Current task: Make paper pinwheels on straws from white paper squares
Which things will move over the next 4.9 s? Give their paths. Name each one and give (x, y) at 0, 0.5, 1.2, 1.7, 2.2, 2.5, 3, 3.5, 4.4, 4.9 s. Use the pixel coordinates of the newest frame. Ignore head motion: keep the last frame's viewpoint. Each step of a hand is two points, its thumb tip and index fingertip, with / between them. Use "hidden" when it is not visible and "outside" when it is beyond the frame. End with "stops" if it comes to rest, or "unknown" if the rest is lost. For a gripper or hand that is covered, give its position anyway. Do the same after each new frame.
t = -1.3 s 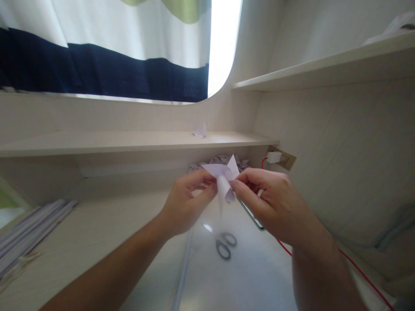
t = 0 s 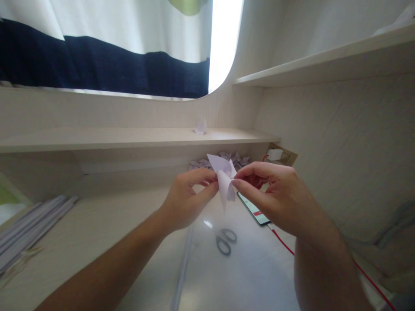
white paper pinwheel: (224, 178) (224, 178) (226, 180) (226, 180) (226, 182) (226, 182) (225, 183) (223, 183) (221, 202) (221, 203)
left hand: (222, 183)/(229, 182) (223, 184)/(230, 182) (222, 186)/(228, 183) (223, 186)/(230, 183) (222, 189)/(225, 190) (223, 191)/(226, 191) (223, 190)/(226, 193) (225, 191)/(230, 191) (226, 211)/(226, 217) (226, 212)/(227, 219)
right hand: (235, 184)/(233, 186) (235, 184)/(232, 188) (234, 183)/(232, 190) (234, 184)/(232, 192) (233, 186)/(231, 193) (232, 186)/(230, 194) (231, 186)/(230, 194) (238, 177)/(237, 182) (229, 193)/(231, 200) (227, 194)/(229, 199)

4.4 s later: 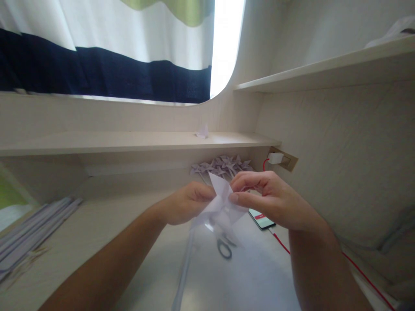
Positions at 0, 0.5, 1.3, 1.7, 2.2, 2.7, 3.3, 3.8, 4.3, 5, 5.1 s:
white paper pinwheel: (222, 206) (221, 206) (224, 200) (224, 198) (223, 192) (221, 185) (211, 171) stops
left hand: (226, 214)/(226, 220) (227, 215)/(228, 222) (225, 203)/(224, 208) (224, 203)/(221, 208) (225, 202)/(215, 207) (224, 191)/(213, 204) (208, 179)/(205, 189) (213, 182)/(214, 187) (220, 185)/(216, 191) (208, 179)/(210, 187) (207, 180)/(209, 185)
right hand: (229, 196)/(231, 204) (227, 197)/(230, 202) (235, 204)/(228, 177) (230, 202)/(226, 176) (231, 195)/(229, 167) (231, 188)/(233, 154) (229, 174)/(227, 178) (219, 179)/(217, 181) (223, 175)/(224, 185) (219, 185)/(222, 171) (220, 182)/(223, 166)

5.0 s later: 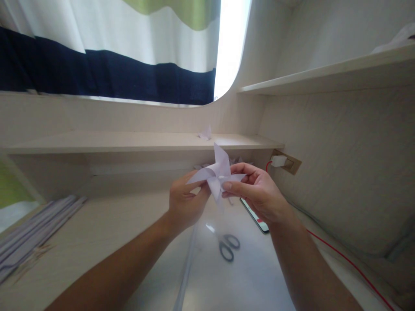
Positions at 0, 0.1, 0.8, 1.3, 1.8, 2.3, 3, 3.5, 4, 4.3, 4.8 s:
white paper pinwheel: (219, 176) (217, 175) (216, 174) (219, 176) (221, 177) (223, 179) stops
left hand: (212, 181)/(214, 189) (211, 181)/(213, 186) (215, 181)/(216, 184) (220, 184)/(220, 188) (218, 185)/(219, 188) (215, 183)/(218, 189) (217, 186)/(222, 189) stops
right hand: (223, 187)/(226, 173) (225, 184)/(227, 168) (229, 175)/(236, 159) (226, 181)/(224, 182) (226, 181)/(225, 185) (229, 183)/(224, 185) (229, 184)/(224, 187) stops

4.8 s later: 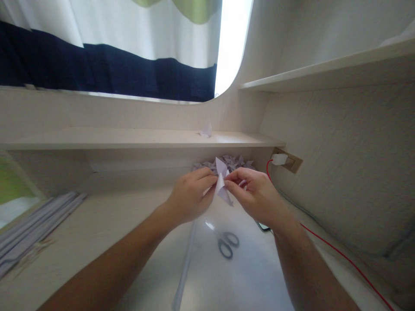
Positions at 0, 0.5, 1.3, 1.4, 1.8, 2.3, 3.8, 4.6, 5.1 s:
white paper pinwheel: (222, 180) (221, 179) (223, 188) (223, 189) (225, 189) (223, 191) (223, 198) (222, 209) (222, 203)
left hand: (216, 185)/(219, 188) (215, 184)/(218, 188) (223, 193)/(221, 199) (224, 195)/(222, 201) (223, 193)/(223, 199) (223, 198)/(220, 201) (224, 206)/(219, 213) (218, 214)/(220, 212) (221, 205)/(222, 209)
right hand: (227, 183)/(224, 188) (226, 183)/(222, 185) (230, 182)/(232, 184) (231, 180)/(232, 182) (233, 179)/(235, 185) (232, 177)/(231, 178) (230, 185)/(231, 190) (224, 194)/(221, 193) (228, 188)/(230, 193)

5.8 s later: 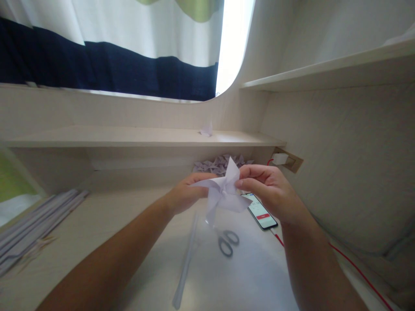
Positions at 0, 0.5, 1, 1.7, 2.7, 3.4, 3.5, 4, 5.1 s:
white paper pinwheel: (223, 190) (221, 182) (221, 189) (224, 187) (222, 185) (221, 190) (222, 190) (221, 181) (226, 180)
left hand: (221, 194)/(222, 192) (220, 185)/(218, 189) (221, 193)/(222, 194) (219, 195)/(217, 191) (223, 191)/(218, 193) (223, 190)/(221, 197) (221, 189)/(222, 193) (219, 180)/(216, 189) (222, 177)/(214, 192)
right hand: (233, 183)/(235, 188) (233, 178)/(235, 187) (230, 181)/(227, 179) (232, 178)/(233, 186) (234, 176)/(236, 180) (230, 184)/(228, 186) (231, 184)/(229, 186) (238, 173)/(238, 174) (229, 180)/(229, 189)

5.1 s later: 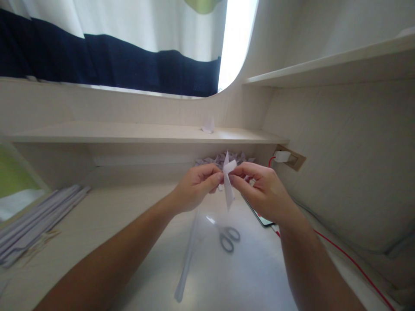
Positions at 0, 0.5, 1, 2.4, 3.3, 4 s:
white paper pinwheel: (228, 177) (226, 177) (227, 176) (231, 193) (223, 219) (224, 216)
left hand: (225, 174)/(216, 189) (224, 178)/(219, 186) (224, 179)/(222, 186) (227, 188)/(222, 198) (222, 217)/(211, 225) (179, 197)/(172, 200)
right hand: (231, 177)/(231, 186) (230, 178)/(229, 183) (230, 180)/(229, 184) (234, 192)/(232, 198) (220, 224)/(222, 225) (226, 215)/(220, 220)

